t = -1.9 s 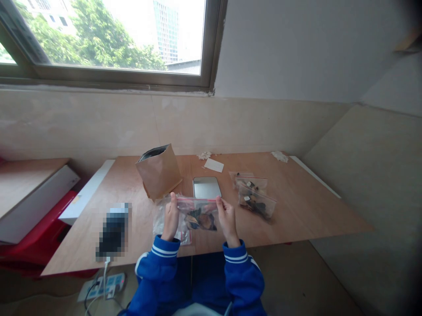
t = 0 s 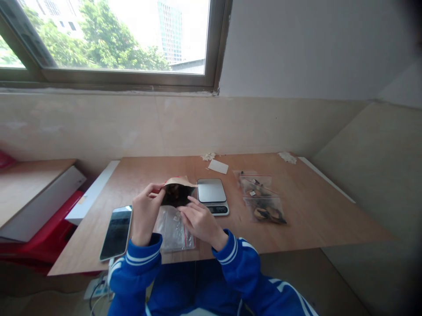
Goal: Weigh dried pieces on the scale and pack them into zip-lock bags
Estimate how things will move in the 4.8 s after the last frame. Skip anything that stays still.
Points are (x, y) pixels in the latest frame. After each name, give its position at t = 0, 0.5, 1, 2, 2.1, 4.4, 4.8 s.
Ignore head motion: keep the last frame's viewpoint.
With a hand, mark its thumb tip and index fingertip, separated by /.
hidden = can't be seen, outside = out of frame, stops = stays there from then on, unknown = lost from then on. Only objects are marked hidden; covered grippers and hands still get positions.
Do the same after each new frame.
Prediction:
bunch of dried pieces: hidden hidden hidden (208, 196) (216, 190) (212, 190) (212, 190)
left hand: (166, 188)/(166, 188) (178, 205)/(179, 204) (176, 203)/(177, 203) (168, 191)/(168, 188) (165, 191)/(164, 188) (169, 205)/(169, 201) (169, 202)/(169, 198)

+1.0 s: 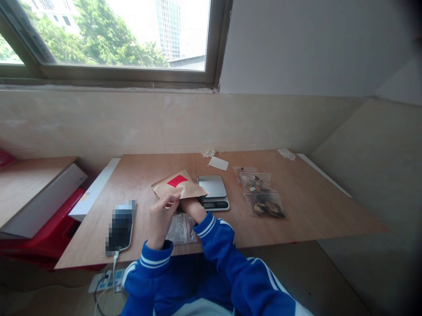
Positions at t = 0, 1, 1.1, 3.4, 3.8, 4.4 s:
bunch of dried pieces: hidden (211, 191) (217, 185) (214, 186) stops
left hand: (179, 199)/(180, 199) (171, 187)/(171, 184) (168, 186)/(167, 184) (172, 200)/(172, 196) (173, 197)/(172, 193) (174, 191)/(174, 189)
right hand: (167, 194)/(166, 185) (211, 198)/(210, 180) (219, 192)/(219, 177) unknown

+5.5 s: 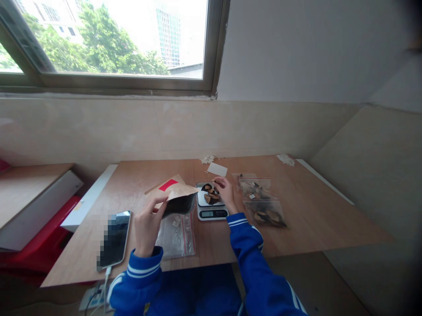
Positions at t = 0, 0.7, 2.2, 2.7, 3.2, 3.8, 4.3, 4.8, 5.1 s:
brown paper pouch with red label: (173, 194) (173, 194) (172, 195) (172, 195) (171, 194) (166, 184) (157, 180) stops
left hand: (167, 202)/(166, 200) (168, 204)/(166, 201) (170, 209)/(169, 206) (169, 209)/(169, 206) (167, 205)/(167, 203) (154, 174)/(154, 169) (151, 197)/(134, 190) (166, 220)/(159, 213) (170, 223)/(166, 216)
right hand: (214, 182)/(215, 180) (221, 193)/(222, 192) unknown

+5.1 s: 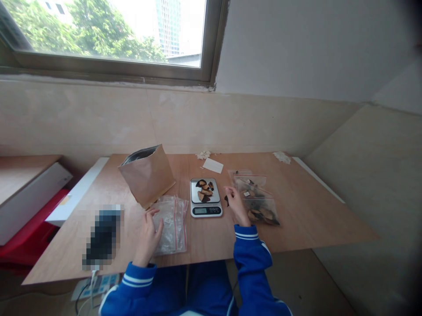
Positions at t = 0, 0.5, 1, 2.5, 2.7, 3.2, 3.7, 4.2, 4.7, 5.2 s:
clear zip-lock bag: (169, 225) (169, 225) (169, 225) (173, 200) (176, 197) (177, 202) (182, 202) (184, 199) stops
bunch of dried pieces: (205, 190) (205, 190) (205, 190) (205, 190) (204, 190) (206, 187) (206, 186) (200, 183) (203, 184) (197, 185)
left hand: (161, 219)/(158, 212) (169, 221)/(169, 218) (174, 222)/(171, 217) (172, 198)/(168, 202) (175, 192)/(171, 197) (177, 196)/(173, 200) (181, 198)/(177, 201) (183, 196)/(180, 199) (184, 194)/(182, 197) (187, 193)/(185, 196)
right hand: (226, 188)/(225, 188) (216, 187)/(218, 186) (231, 211)/(227, 206) (207, 197)/(209, 183) (201, 199)/(207, 180) (208, 195)/(209, 186) (212, 192)/(212, 186) (203, 183)/(197, 179) (202, 191)/(201, 184) (199, 177)/(196, 182)

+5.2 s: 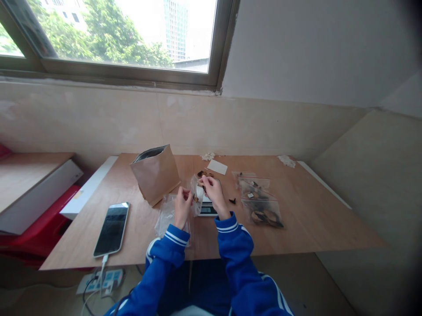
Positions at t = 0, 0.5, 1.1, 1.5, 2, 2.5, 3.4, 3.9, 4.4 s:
clear zip-lock bag: (194, 195) (192, 196) (191, 195) (191, 197) (191, 193) (193, 193) (196, 196) (195, 197) (197, 205)
bunch of dried pieces: (202, 184) (197, 188) (192, 194) (192, 191) (192, 191) (193, 192) (195, 197) (196, 201) (197, 210)
left hand: (193, 192)/(190, 195) (190, 191)/(188, 194) (187, 190)/(184, 193) (188, 189)/(185, 193) (186, 189)/(183, 192) (188, 187)/(185, 191) (191, 192)/(189, 193) (186, 196)/(184, 198) (182, 195)/(178, 188)
right hand: (204, 176)/(201, 182) (194, 178)/(196, 178) (206, 184)/(202, 181) (197, 181)/(194, 177) (198, 173)/(198, 172) unknown

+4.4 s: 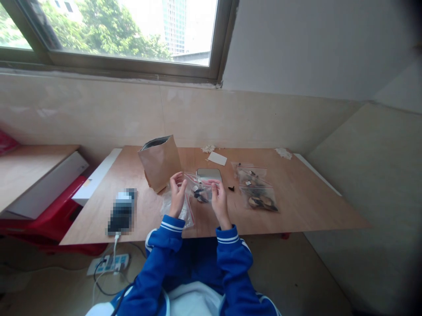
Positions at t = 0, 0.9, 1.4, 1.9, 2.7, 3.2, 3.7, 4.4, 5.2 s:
left hand: (186, 180)/(182, 175) (183, 180)/(187, 177) (181, 181)/(186, 186) unknown
right hand: (213, 183)/(209, 182) (198, 199)/(199, 200) (209, 184)/(207, 183) (206, 183)/(201, 181) (224, 180)/(218, 184) (220, 183)/(215, 183) (221, 180)/(217, 181) (215, 181)/(212, 183) (214, 185)/(212, 186)

